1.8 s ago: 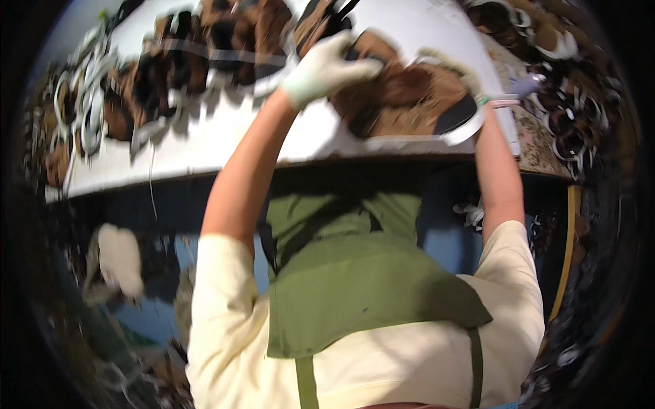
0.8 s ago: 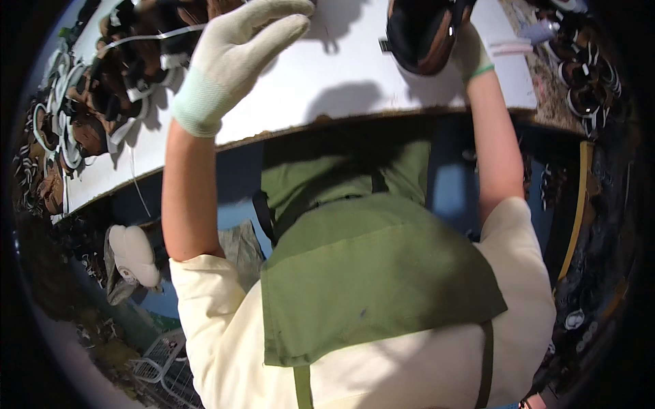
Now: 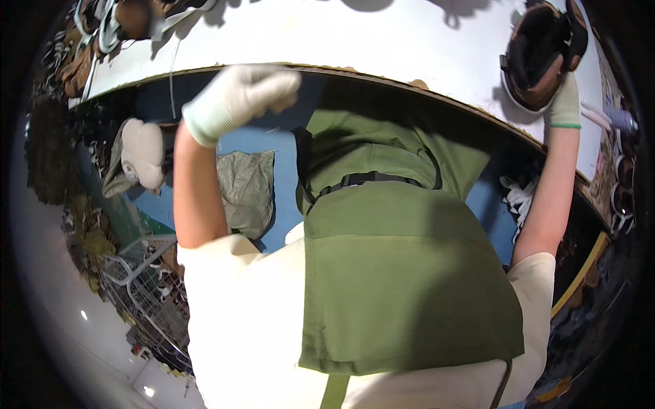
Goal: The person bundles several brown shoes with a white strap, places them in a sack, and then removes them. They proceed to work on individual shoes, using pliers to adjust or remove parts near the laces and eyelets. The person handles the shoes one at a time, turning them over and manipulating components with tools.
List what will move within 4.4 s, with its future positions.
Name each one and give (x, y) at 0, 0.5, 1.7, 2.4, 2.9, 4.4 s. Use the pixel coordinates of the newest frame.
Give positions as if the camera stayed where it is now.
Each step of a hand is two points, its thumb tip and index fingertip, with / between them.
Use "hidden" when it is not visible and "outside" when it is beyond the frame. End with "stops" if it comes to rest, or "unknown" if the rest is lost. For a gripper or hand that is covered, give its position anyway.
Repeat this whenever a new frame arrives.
brown high-top shoe with white sole: (542, 56) (540, 49) (531, 23) (572, 48) (562, 71) (540, 69)
left hand: (308, 90)/(294, 101) (291, 132)/(291, 141) outside (509, 8)/(552, 11) (521, 77)/(551, 62) (535, 8)/(527, 2)
right hand: (565, 54)/(545, 44) (566, 44)/(543, 35) (584, 58)/(574, 44) (605, 74)/(585, 46) (595, 97)/(574, 60) (602, 106)/(586, 77)

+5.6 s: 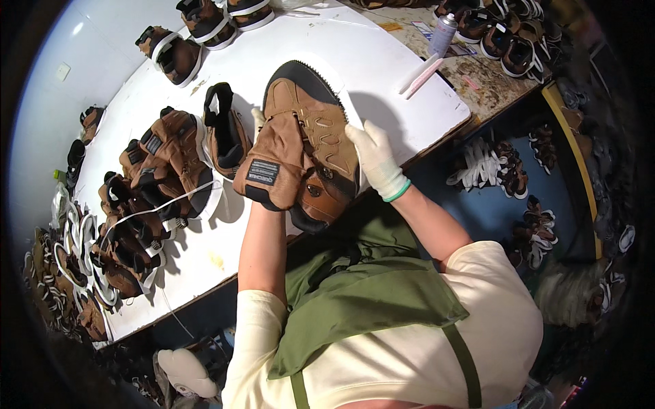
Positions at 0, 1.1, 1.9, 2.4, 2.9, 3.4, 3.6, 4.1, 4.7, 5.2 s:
brown high-top shoe with white sole: (307, 145) (330, 132) (332, 130) (328, 135) (328, 133) (331, 117) (328, 115) (327, 118) (327, 118) (318, 129)
left hand: (256, 117)/(283, 99) (285, 91)/(315, 86) (285, 94)/(319, 89) (277, 99)/(311, 92) (266, 116)/(277, 112) (333, 170)/(324, 145) (336, 169)/(325, 144) (332, 169)/(327, 148) (333, 171)/(327, 152) (310, 155)/(308, 149)
right hand: (347, 127)/(350, 143) (366, 114)/(357, 115) (375, 115)/(366, 121) (373, 118)/(362, 125) (369, 118)/(364, 128) (377, 121)/(366, 118) (378, 125)/(370, 130) (377, 126)/(369, 133) (375, 127)/(368, 135) (358, 129)/(348, 127)

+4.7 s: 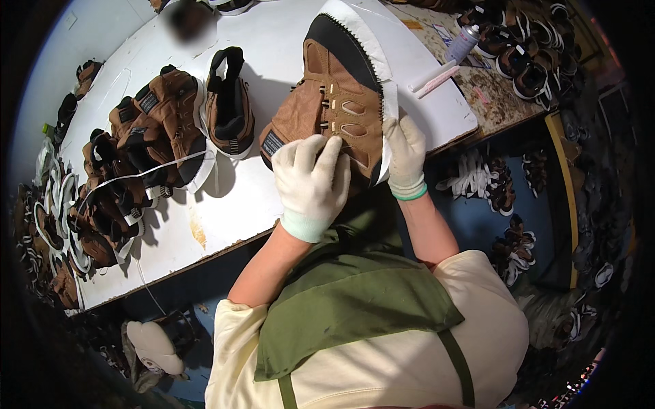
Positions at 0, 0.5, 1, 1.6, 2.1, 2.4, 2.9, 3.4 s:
brown high-top shoe with white sole: (341, 102) (329, 113) (329, 111) (328, 112) (326, 107) (326, 115) (320, 117) (321, 112)
left hand: (339, 159)/(338, 139) (316, 139)/(315, 132) (316, 140)/(315, 137) (322, 142)/(318, 133) (332, 186)/(337, 179) (308, 166)/(308, 154) (313, 145)/(311, 138) (339, 195)/(343, 188)
right hand: (388, 121)/(379, 128) (370, 119)/(360, 115) (368, 118)/(358, 105) (369, 119)/(363, 130) (379, 117)/(370, 127) (372, 114)/(365, 123) (359, 123)/(350, 125) (370, 117)/(363, 127)

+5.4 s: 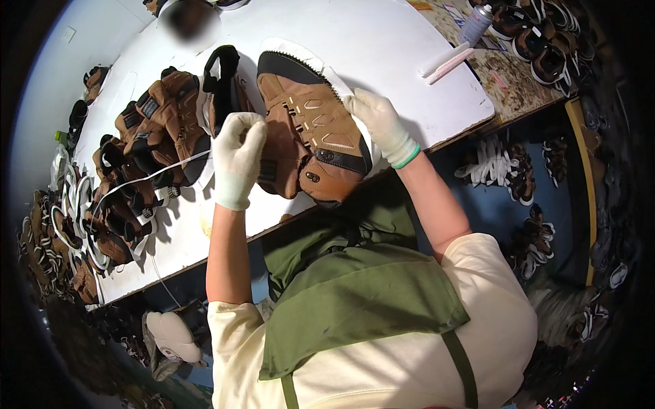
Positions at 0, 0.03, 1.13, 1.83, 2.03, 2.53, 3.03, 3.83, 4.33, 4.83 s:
brown high-top shoe with white sole: (312, 125) (313, 124) (298, 145) (296, 132) (301, 133) stops
small pink-handled snips: (498, 78) (498, 78) hidden (504, 75) (458, 64) (311, 113) (315, 108) (297, 135) (313, 123) (293, 137)
left hand: (265, 128)/(266, 129) (273, 128)/(272, 126) (274, 142)/(272, 138) (279, 145)/(274, 128) (291, 140)/(291, 118) (298, 134)/(301, 123) (301, 135)/(302, 119) (295, 134)/(294, 128) stops
right hand: (345, 99)/(340, 110) (345, 99)/(340, 110) (486, 72)/(494, 69) (502, 71)/(499, 69) (457, 60)/(440, 50) (326, 109)/(324, 109) (332, 113)/(329, 105) (328, 137)/(323, 122) (333, 132)/(332, 113) (319, 143)/(321, 119)

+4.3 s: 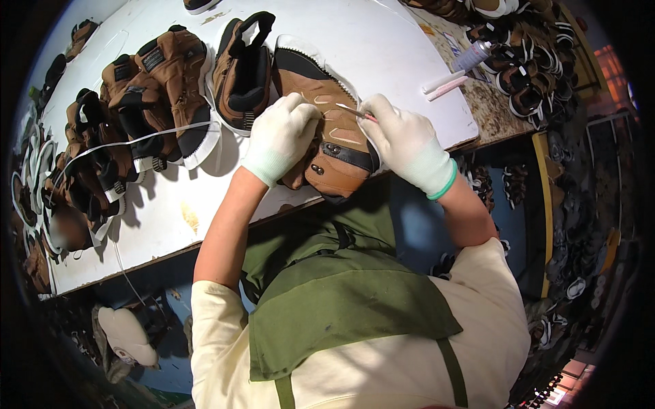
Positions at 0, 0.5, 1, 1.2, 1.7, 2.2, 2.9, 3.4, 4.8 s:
brown high-top shoe with white sole: (325, 123) (325, 125) (324, 124) (324, 124) (325, 124) (324, 123) (340, 113) (355, 115) (384, 70)
small pink-handled snips: (357, 112) (335, 121) (334, 120) (334, 121) (334, 121) (377, 77) (390, 105) (409, 100) hidden
left hand: (313, 121)/(314, 115) (313, 119)/(312, 114) (313, 119)/(313, 114) (314, 119)/(313, 117) (313, 120)/(312, 113) (255, 193)/(248, 197) (292, 163)/(298, 124) (287, 134)/(298, 109) (398, 51)/(384, 37)
right hand: (360, 126)/(361, 108) (340, 135)/(346, 112) (338, 133)/(348, 118) (338, 132)/(344, 115) (341, 131)/(340, 114) (381, 91)/(375, 84) (371, 117)/(370, 105) (390, 112)/(384, 98) (437, 83)/(426, 91)

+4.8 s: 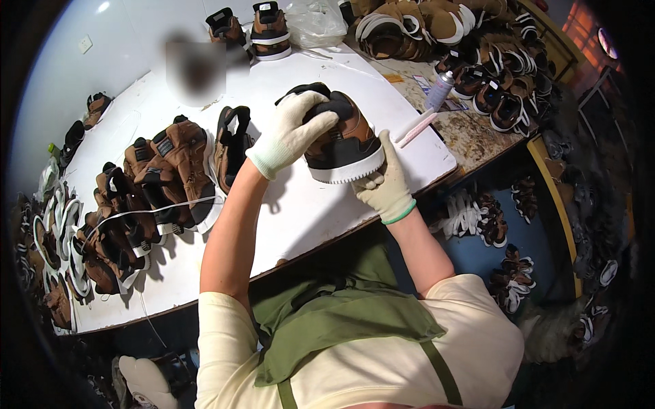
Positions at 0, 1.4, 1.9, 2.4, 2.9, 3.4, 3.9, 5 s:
brown high-top shoe with white sole: (338, 135) (315, 90) (320, 87) (315, 115) (328, 141) (331, 142) (342, 151) (354, 136)
small pink-handled snips: hidden (364, 122) (360, 112) (354, 96) (353, 126) (375, 126) hidden hidden
left hand: (334, 119)/(327, 108) (342, 136)/(277, 99) (329, 130)/(290, 90) (320, 154)/(292, 116) (329, 175)/(305, 129) (331, 180)/(307, 138) (347, 206)/(291, 141) (347, 170)/(320, 144)
right hand: (383, 133)/(373, 144) (343, 117)/(330, 108) (327, 128)/(315, 127) (339, 109)/(320, 61) (338, 160)/(310, 117) (347, 164)/(331, 128) (369, 162)/(352, 130) (371, 134)/(356, 111)

